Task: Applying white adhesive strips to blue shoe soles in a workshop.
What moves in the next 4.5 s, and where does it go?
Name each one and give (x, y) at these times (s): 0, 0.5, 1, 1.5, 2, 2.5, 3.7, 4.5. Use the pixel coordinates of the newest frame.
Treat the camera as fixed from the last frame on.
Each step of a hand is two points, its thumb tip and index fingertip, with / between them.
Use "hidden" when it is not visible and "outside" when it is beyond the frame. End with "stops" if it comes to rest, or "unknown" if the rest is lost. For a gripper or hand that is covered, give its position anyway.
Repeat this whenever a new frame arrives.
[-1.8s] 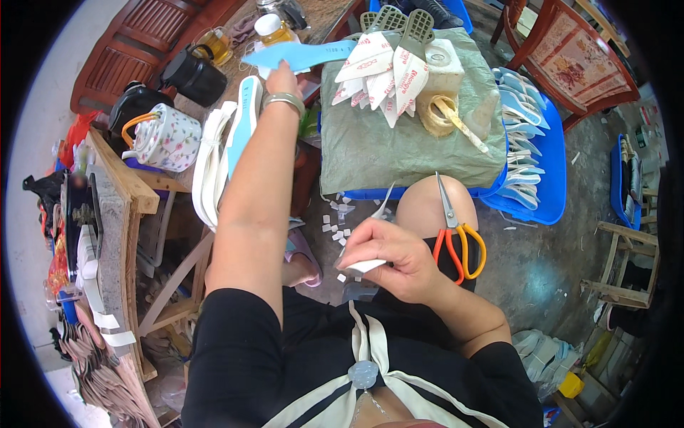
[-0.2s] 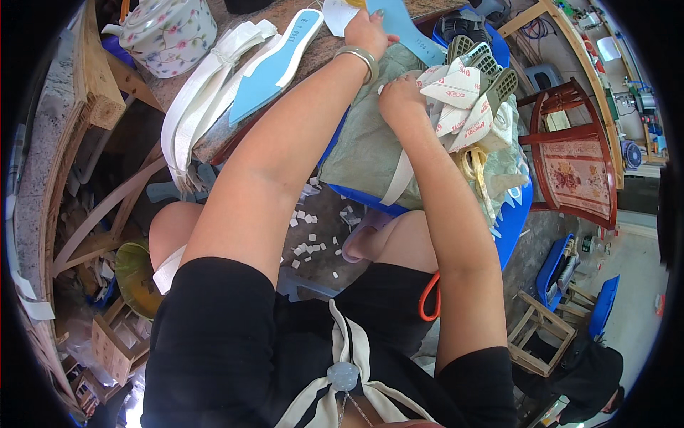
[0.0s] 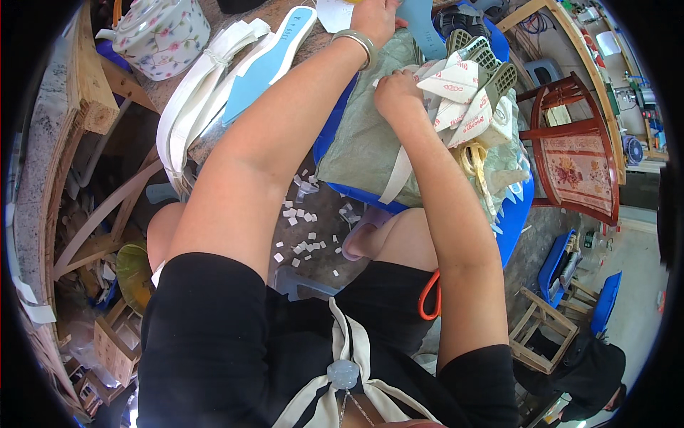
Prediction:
blue shoe sole: (419, 19) (340, 27) (196, 85) (238, 299) (234, 341) (236, 348) (186, 361) (205, 326)
white adhesive strip: (399, 174) (393, 172) (393, 172) (316, 318) (295, 340) (274, 349) (233, 321) (247, 346)
left hand: outside/(388, 2) outside (166, 58)/(188, 37) (199, 276)/(211, 247) (200, 336)/(207, 303) (226, 356)/(209, 321) (196, 384)/(225, 335) (199, 340)/(237, 290)
right hand: (384, 88)/(389, 85) (376, 86)/(381, 81) (364, 128)/(353, 120) (310, 284)/(299, 268) (277, 319)/(269, 304) (271, 350)/(280, 340) (247, 341)/(239, 325) (230, 327)/(237, 316)

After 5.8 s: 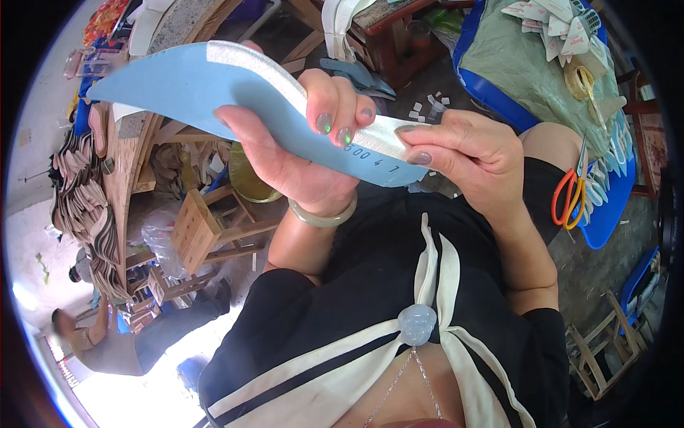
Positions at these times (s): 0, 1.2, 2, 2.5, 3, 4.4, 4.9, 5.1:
blue shoe sole: (251, 107) (276, 70) (330, 61) (454, 95) (408, 133) (434, 112) (402, 105) (405, 114)
white adhesive strip: (374, 135) (386, 102) (403, 67) (470, 88) (468, 78) (415, 42) (369, 42) (371, 57)
left hand: (207, 126)/(244, 43) (265, 95)/(318, 76) (380, 131)/(371, 140) (438, 111)/(432, 98) (459, 114)/(457, 106) (430, 70)/(453, 64) (355, 55)/(394, 35) (357, 71)/(399, 43)
right hand: (413, 162)/(405, 134) (434, 119)/(428, 102) (428, 81)/(430, 66) (451, 73)/(440, 62) (502, 77)/(487, 51) (454, 38)/(437, 25) (431, 100)/(430, 77) (420, 109)/(421, 89)

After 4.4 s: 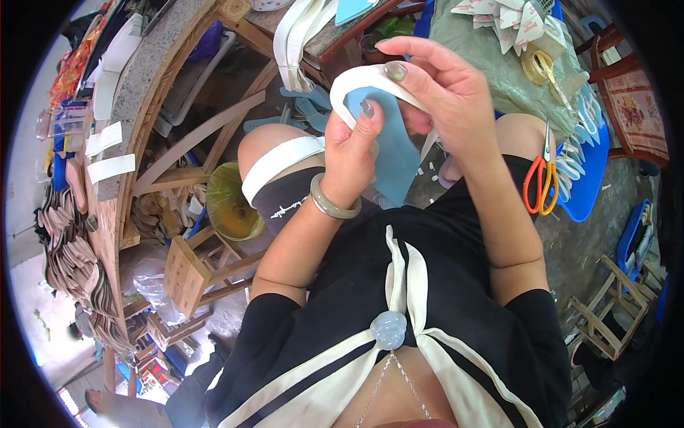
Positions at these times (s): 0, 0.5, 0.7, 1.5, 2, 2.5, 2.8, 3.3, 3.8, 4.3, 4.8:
blue shoe sole: (390, 144) (358, 144) (362, 154) (350, 146) (364, 142) (354, 132) (358, 136) (373, 129) (366, 121) (372, 194) (343, 157)
white adhesive strip: (363, 77) (318, 85) (321, 101) (292, 93) (303, 90) (317, 81) (323, 93) (352, 83) (337, 85) (375, 223) (319, 162)
orange-handled scissors: (543, 171) (543, 171) (543, 171) (543, 171) (543, 171) (543, 171) (543, 171) (543, 171) (543, 176) (446, 193) (454, 190)
left hand: (380, 106)/(404, 90) (305, 104)/(342, 72) (308, 123)/(348, 81) (312, 115)/(291, 70) (360, 107)/(373, 102) (392, 124)/(385, 109) (392, 135)/(391, 116) (404, 138)/(405, 118) (397, 117)/(392, 99) (400, 143)/(388, 123) (406, 150)/(398, 132)
right hand: (401, 67)/(384, 55) (387, 131)/(382, 110) (376, 142)/(375, 123) (384, 137)/(379, 127) (409, 126)/(396, 119) (402, 132)/(395, 127) (405, 136)/(395, 131) (455, 127)/(450, 108) (537, 183)/(554, 162) (431, 244)/(435, 165) (437, 219)/(449, 164)

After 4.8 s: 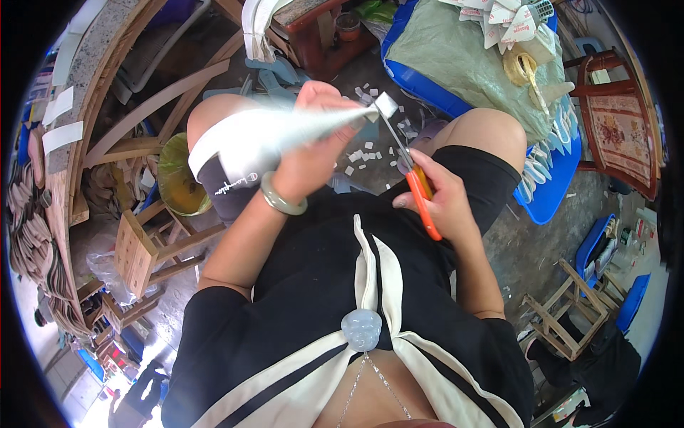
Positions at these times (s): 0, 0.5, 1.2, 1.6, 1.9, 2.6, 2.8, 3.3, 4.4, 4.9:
blue shoe sole: (294, 131) (339, 105) (309, 131) (285, 144) (327, 138) (330, 130) (326, 132) (341, 82) (330, 92) (344, 81)
white adhesive strip: (267, 134) (314, 46) (339, 47) (346, 121) (369, 98) (355, 45) (352, 46) (375, 79) (364, 110) (365, 96)
orange-handled scissors: (414, 177) (515, 160) stops
left hand: (365, 129)/(358, 108) (370, 111)/(380, 106) (326, 48)/(350, 66) (367, 97)/(360, 120) (375, 75)/(378, 97) (345, 54)/(369, 76) (355, 80)/(369, 77) (347, 110)/(337, 80) (332, 101)/(345, 71) (335, 88)/(349, 63)
right hand: (392, 205)/(411, 149) (509, 164)/(524, 149) (368, 130)/(353, 125) (365, 66)/(361, 63) (382, 61)/(368, 46) (376, 61)/(370, 41) (369, 83)/(364, 45) (361, 97)/(358, 51) (379, 79)/(356, 75) (390, 73)/(370, 61)

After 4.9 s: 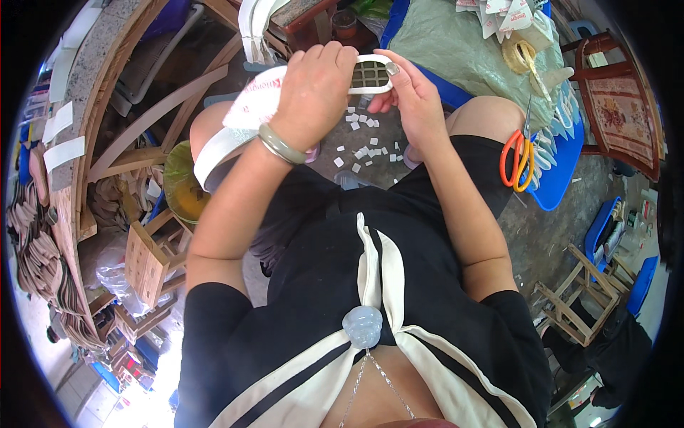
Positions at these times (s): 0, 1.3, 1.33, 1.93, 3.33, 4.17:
blue shoe sole: (353, 77) (347, 51) (347, 50) outside outside outside
white adhesive strip: (374, 91) outside outside outside outside outside
left hand: (340, 85)/(353, 59) (338, 104)/(352, 107) (336, 105)/(350, 107) (354, 112)/(363, 108) (234, 157)/(216, 139) (232, 156)/(214, 135)
right hand: (395, 67)/(374, 57) (349, 53)/(352, 24) (352, 51)/(351, 24) outside (260, 138)/(249, 128) (256, 137)/(247, 132)

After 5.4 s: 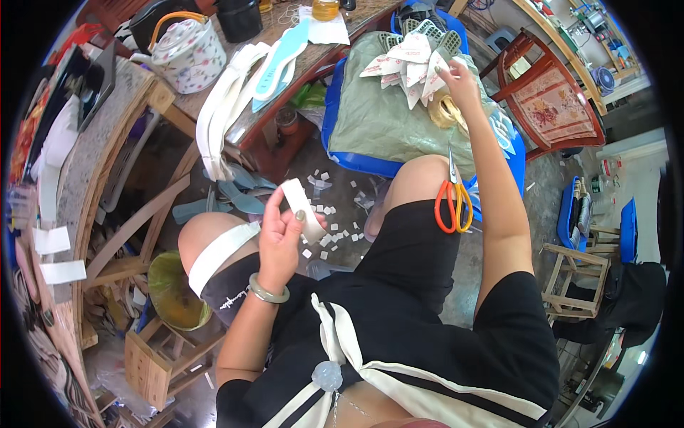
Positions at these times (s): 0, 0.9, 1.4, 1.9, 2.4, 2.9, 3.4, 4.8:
white adhesive strip: (302, 209) (338, 161) (332, 192) (277, 150) (319, 178) (297, 193) (302, 199) (308, 210)
blue shoe sole: (438, 70) (449, 65) (495, 51) (340, 189) (300, 208) (259, 211) stops
left hand: (302, 213)/(285, 185) (346, 184)/(360, 171) (337, 214)/(349, 199) (321, 227)/(296, 140) (305, 230)/(309, 191) (234, 208)/(241, 195) (240, 215)/(245, 198) (244, 226)/(243, 207)
right hand: (434, 71)/(440, 65) (472, 62)/(483, 60) (491, 74)/(496, 68) (380, 159)/(368, 155) (306, 168)/(288, 160) (282, 181)/(276, 177) (298, 186)/(291, 179) (297, 202)/(292, 195)

